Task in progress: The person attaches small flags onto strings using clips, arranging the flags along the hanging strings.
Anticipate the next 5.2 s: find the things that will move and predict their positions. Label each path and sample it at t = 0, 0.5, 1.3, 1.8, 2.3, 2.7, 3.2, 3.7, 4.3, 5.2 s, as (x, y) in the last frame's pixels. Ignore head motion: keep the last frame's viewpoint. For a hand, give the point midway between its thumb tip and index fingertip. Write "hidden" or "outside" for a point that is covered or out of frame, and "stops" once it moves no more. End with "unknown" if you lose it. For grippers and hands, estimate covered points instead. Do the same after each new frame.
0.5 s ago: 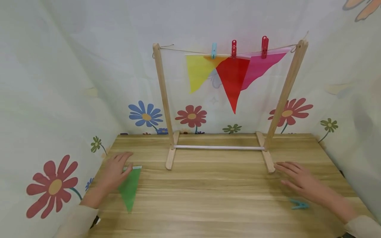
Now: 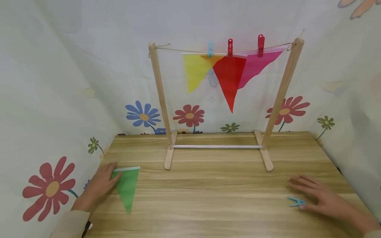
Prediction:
green triangular flag: (127, 184) (127, 184) (131, 188) (139, 184) (142, 184) (145, 184) (142, 180) (152, 172) (156, 156) (166, 151)
blue clothespin: (297, 202) (292, 188) (287, 185) (287, 185) (285, 184) (285, 185) (285, 184) (284, 182) (276, 167) (261, 143)
left hand: (118, 166) (121, 170) (127, 176) (129, 176) unknown
right hand: (286, 193) (281, 184) (272, 181) (272, 182) (271, 182) (271, 182) (271, 181) (269, 181) (268, 166) (253, 142)

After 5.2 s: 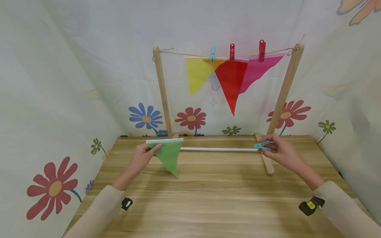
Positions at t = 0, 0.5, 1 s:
green triangular flag: (168, 153) (175, 151) (182, 145)
blue clothespin: (262, 145) (248, 135) (234, 127)
left hand: (159, 146) (166, 143) (173, 135)
right hand: (254, 145) (244, 133) (231, 127)

